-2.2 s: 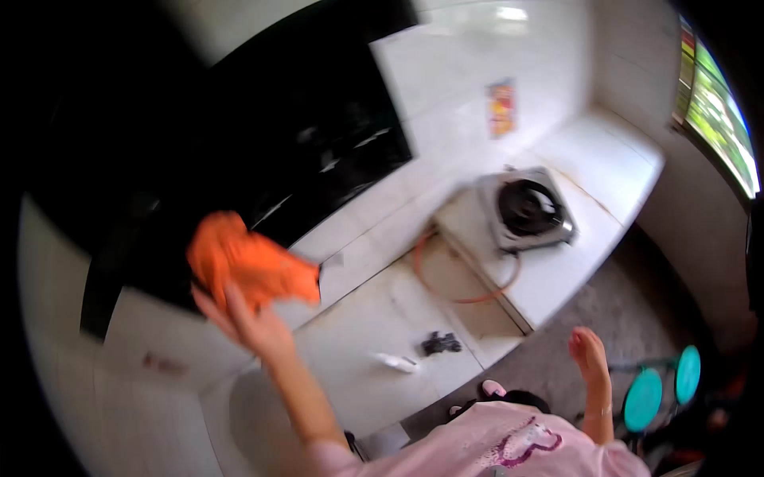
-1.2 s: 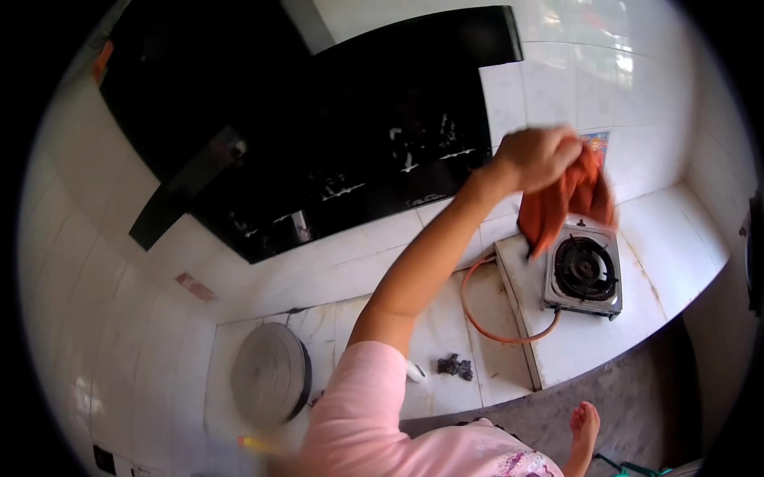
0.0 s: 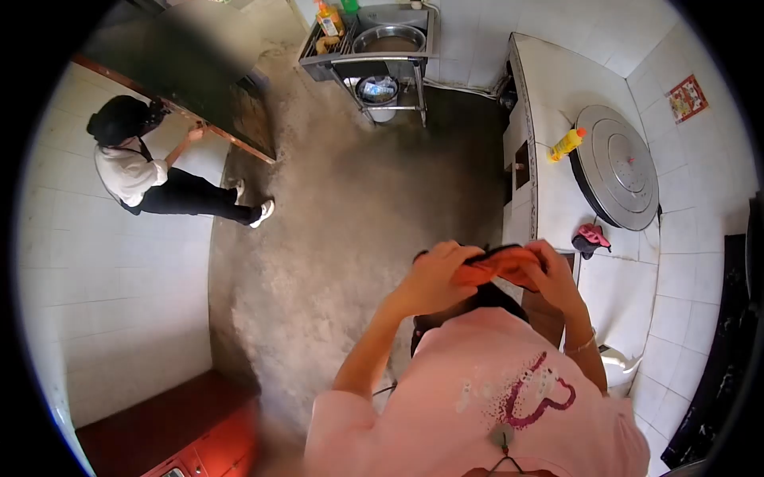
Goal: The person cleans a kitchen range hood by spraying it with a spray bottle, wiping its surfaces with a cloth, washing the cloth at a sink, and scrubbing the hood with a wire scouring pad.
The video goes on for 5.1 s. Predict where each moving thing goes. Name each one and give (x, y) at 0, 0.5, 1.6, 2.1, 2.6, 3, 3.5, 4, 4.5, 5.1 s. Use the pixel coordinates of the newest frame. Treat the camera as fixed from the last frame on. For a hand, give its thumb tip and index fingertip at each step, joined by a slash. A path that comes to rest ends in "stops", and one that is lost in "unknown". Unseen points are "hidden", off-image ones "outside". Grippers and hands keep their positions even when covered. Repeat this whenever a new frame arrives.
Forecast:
orange and navy cloth: (492, 267) (448, 110) (361, 3) (372, 3) outside outside outside (397, 7) (400, 3) (404, 2)
left hand: (473, 283)/(478, 250) (417, 116)/(417, 108) (354, 2)/(362, 1) (362, 4)/(367, 2) outside outside outside (411, 1)/(408, 5) outside/(396, 2) outside
right hand: (523, 261)/(525, 250) (476, 103)/(478, 96) outside outside outside outside/(405, 7) (398, 0)/(394, 1) stops

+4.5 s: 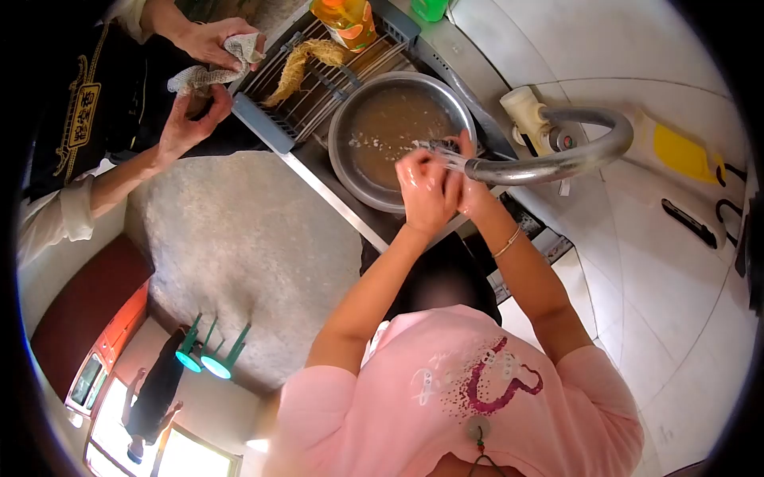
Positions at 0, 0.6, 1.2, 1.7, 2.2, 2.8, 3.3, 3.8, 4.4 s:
orange and navy cloth: (445, 155) (443, 174) (443, 142) (439, 150) (414, 203) (368, 257) (411, 224) (363, 251) (322, 309)
metal faucet lever: (563, 185) (563, 185) (563, 185) (563, 185) (563, 185) (563, 185) (563, 185) (572, 180) (565, 162)
left hand: (447, 160)/(434, 156) (452, 166)/(450, 157) (438, 164)/(427, 121) (430, 166)/(439, 137) (402, 174)/(440, 200) (386, 281)/(390, 261) (409, 236)/(398, 216) (368, 270)/(340, 249) (334, 316)/(307, 313)
right hand: (465, 130)/(440, 138) (451, 157)/(442, 152) (442, 130)/(439, 125) (425, 175)/(430, 133) (428, 197)/(424, 181) (390, 219)/(385, 210) (420, 235)/(422, 219) (582, 166)/(575, 169) (559, 142)/(547, 157)

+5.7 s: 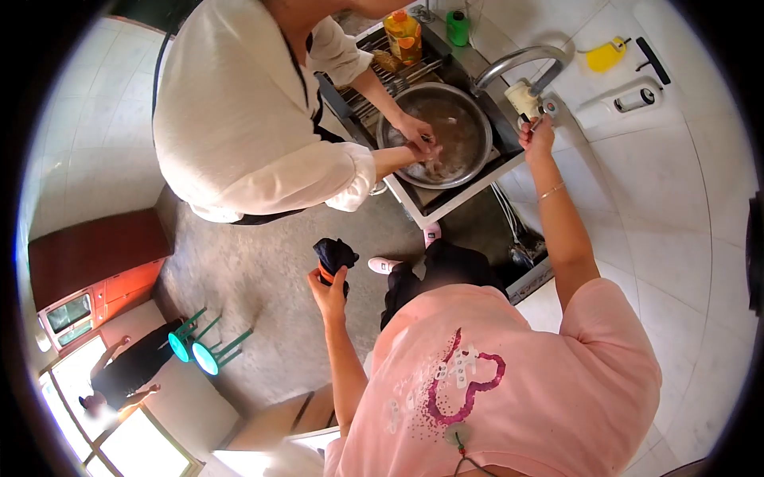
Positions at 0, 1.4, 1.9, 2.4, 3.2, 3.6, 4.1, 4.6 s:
orange and navy cloth: (334, 260) (211, 410) (195, 439) outside outside outside outside outside
left hand: (342, 265)/(325, 267) (217, 418)/(212, 418) (195, 454)/(196, 456) outside outside outside outside outside
right hand: (546, 109)/(532, 120) (206, 402)/(201, 401) (194, 440)/(200, 441) outside outside outside outside outside

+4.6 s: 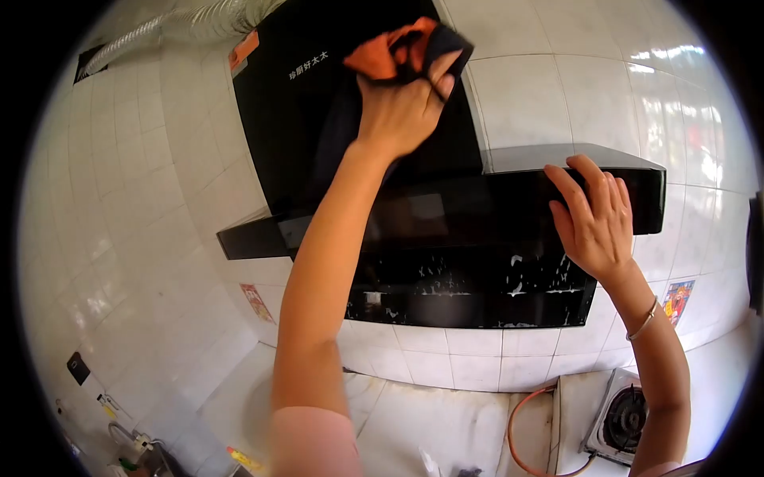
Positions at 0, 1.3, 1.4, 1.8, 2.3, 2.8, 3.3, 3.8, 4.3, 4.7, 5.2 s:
orange and navy cloth: (400, 66) (399, 22) (415, 76) (276, 202) (419, 234) (527, 218) (621, 206) (337, 239) (238, 258) (240, 258) (387, 186)
left hand: (451, 81)/(456, 45) (439, 21)/outside (447, 82)/(448, 54) (300, 182)/(290, 177) (441, 230)/(436, 208) (572, 223)/(570, 188) (650, 229)/(657, 201) (368, 228)/(356, 203) (233, 230)/(225, 222) (227, 224)/(219, 224) (420, 178)/(431, 158)
right hand: (561, 197)/(554, 165) (566, 207)/(570, 184) (569, 204)/(575, 183) (576, 205)/(581, 186) (574, 205)/(577, 192) (612, 351)/(620, 347) (626, 328)/(632, 327) (558, 196)/(556, 193) (564, 196)/(564, 194) (551, 206)/(556, 213) (550, 209)/(558, 213)

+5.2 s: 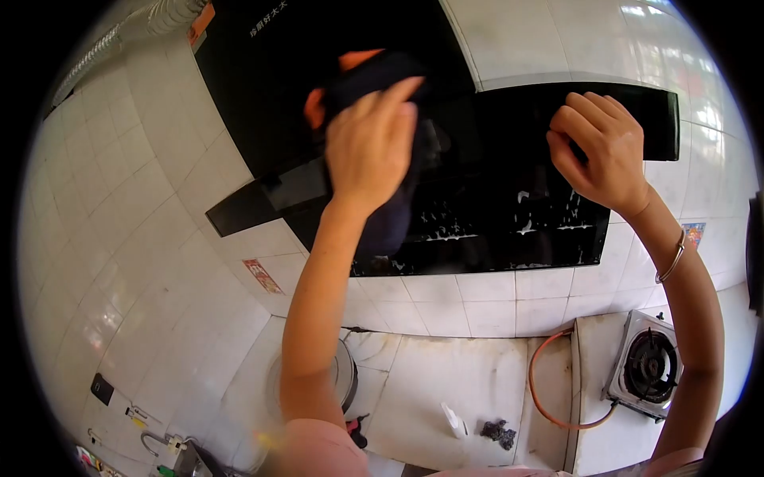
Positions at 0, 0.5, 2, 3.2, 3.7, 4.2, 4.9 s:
orange and navy cloth: (368, 119) (275, 119) (299, 125) (688, 392) (686, 291) (693, 241) (716, 128)
left hand: (405, 105)/(414, 83) (253, 65)/(234, 69) (295, 88)/(294, 78) (710, 343)/(711, 335) (642, 106)/(623, 78) (637, 105)/(616, 76) (621, 70)/(604, 74)
right hand: (560, 127)/(571, 130) (571, 116)/(582, 119) (580, 144)/(594, 146) (693, 376)/(708, 327) (698, 272)/(683, 259) (703, 213)/(687, 205) unknown

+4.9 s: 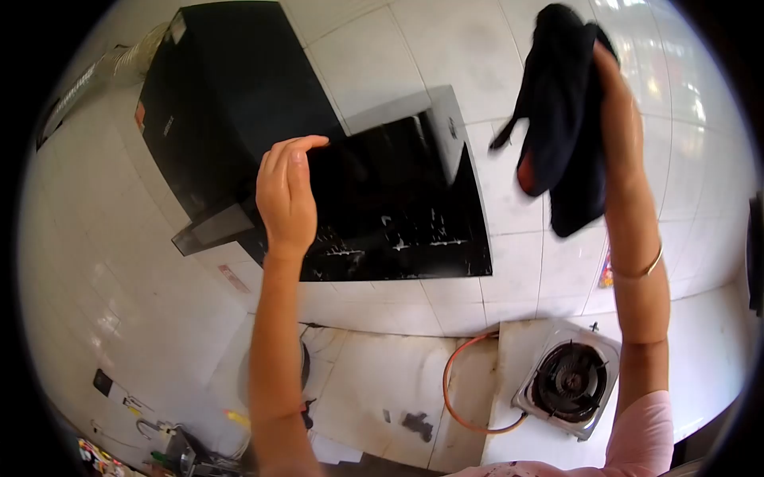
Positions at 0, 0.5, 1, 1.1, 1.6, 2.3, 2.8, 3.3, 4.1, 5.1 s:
orange and navy cloth: (561, 119) (327, 133) (373, 97) (376, 100) (280, 151) (353, 383) (336, 469) (351, 455) (327, 181) (343, 184)
wire scouring pad: (417, 426) (417, 426) (417, 426) (417, 426) (417, 426) (417, 426) (411, 419) (418, 422) (516, 208) (468, 122)
left hand: (298, 146)/(316, 140) (246, 191)/(256, 173) (251, 192)/(254, 172) (252, 191)/(255, 172) (255, 191)/(251, 174) (353, 365)/(335, 334) (318, 455)/(330, 449) (332, 448)/(343, 438) (318, 115)/(315, 92) (328, 121)/(325, 111)
right hand: (584, 43)/(550, 40) (293, 160)/(300, 138) (370, 105)/(378, 92) (375, 99)/(381, 87) (305, 150)/(290, 136) (362, 371)/(351, 355) (415, 421)/(405, 407) (409, 425)/(415, 421) (529, 207)/(526, 173) (457, 104)/(452, 92)

